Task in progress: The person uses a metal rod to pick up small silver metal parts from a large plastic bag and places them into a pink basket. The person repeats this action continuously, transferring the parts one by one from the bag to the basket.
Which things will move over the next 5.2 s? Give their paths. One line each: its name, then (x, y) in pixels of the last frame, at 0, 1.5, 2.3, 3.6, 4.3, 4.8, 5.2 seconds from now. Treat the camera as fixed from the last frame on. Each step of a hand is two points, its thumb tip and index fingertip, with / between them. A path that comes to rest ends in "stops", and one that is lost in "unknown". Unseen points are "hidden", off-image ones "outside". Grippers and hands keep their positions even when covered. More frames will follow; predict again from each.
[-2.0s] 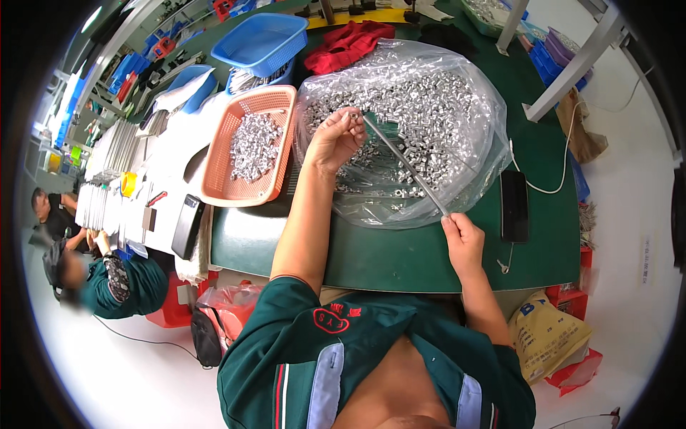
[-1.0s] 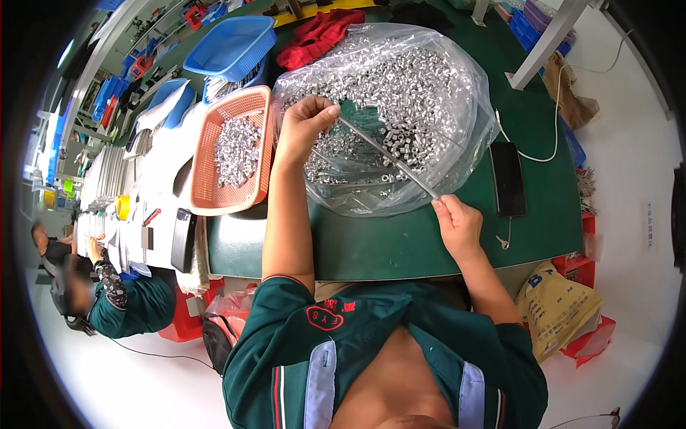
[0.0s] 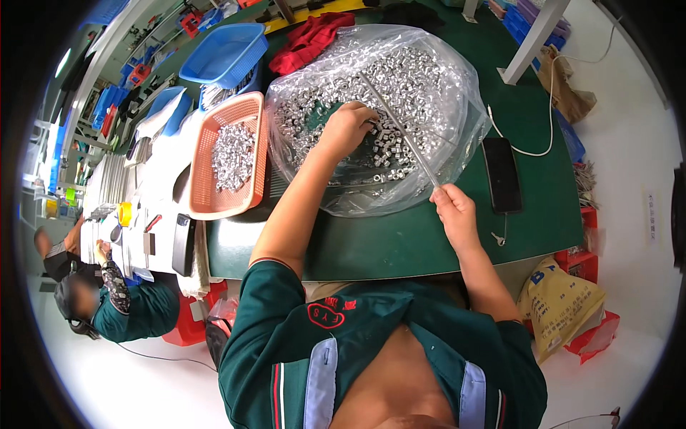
thin metal rod: (402, 130) (374, 154) (372, 157) (394, 136) (386, 145) (370, 160) (368, 158)
small silver metal part: hidden hidden hidden hidden (332, 120) (355, 149) hidden
left hand: (370, 126)/(376, 117) (305, 112)/(315, 104) (306, 116)/(315, 112) (355, 127)/(355, 117) (324, 121)/(329, 115) (309, 117)/(316, 112) (306, 118)/(312, 112)
right hand: (435, 191)/(433, 202) (423, 200)/(428, 205) (424, 202)/(427, 206) (432, 195)/(431, 202) (430, 198)/(430, 204) (423, 204)/(426, 207) (422, 202)/(426, 204)

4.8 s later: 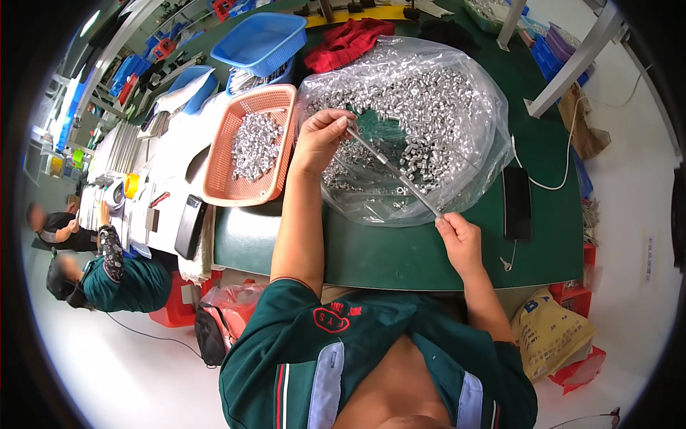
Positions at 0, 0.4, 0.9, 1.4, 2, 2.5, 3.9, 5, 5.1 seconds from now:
thin metal rod: (394, 172) (394, 169) (405, 172) (426, 149) (422, 152) (414, 160) (426, 150) (398, 171) (400, 175)
small silver metal part: hidden hidden hidden hidden hidden (367, 129) hidden (348, 124) (394, 168)
left hand: (343, 120)/(350, 115) (340, 121)/(346, 116) (357, 122)/(360, 120) (396, 158)/(401, 149) (386, 157)/(388, 149) (361, 129)/(365, 124) (397, 148)/(399, 140) (346, 121)/(350, 120) (352, 126)/(354, 126)
right hand: (439, 222)/(442, 225) (440, 220)/(442, 222) (446, 220)/(447, 223) (454, 213)/(453, 216) (451, 213)/(453, 218) (448, 217)/(450, 221) (454, 212)/(454, 217) (442, 220)/(448, 224) (442, 219)/(448, 223)

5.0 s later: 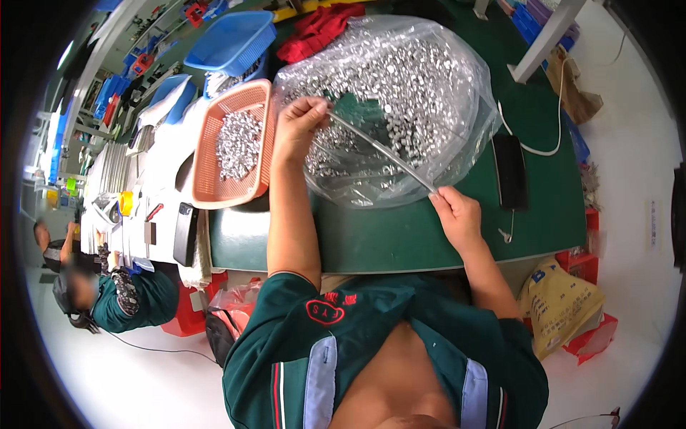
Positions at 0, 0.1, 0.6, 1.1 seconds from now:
thin metal rod: (383, 150) (385, 154) (416, 123) (409, 127)
small silver metal part: (326, 109) (378, 148) hidden hidden
left hand: (323, 106)/(327, 105) (330, 110)/(332, 111) (386, 132)/(391, 121) (381, 138)/(384, 129)
right hand: (433, 195)/(440, 199) (434, 195)/(441, 199) (448, 185)/(449, 190) (446, 187)/(448, 193)

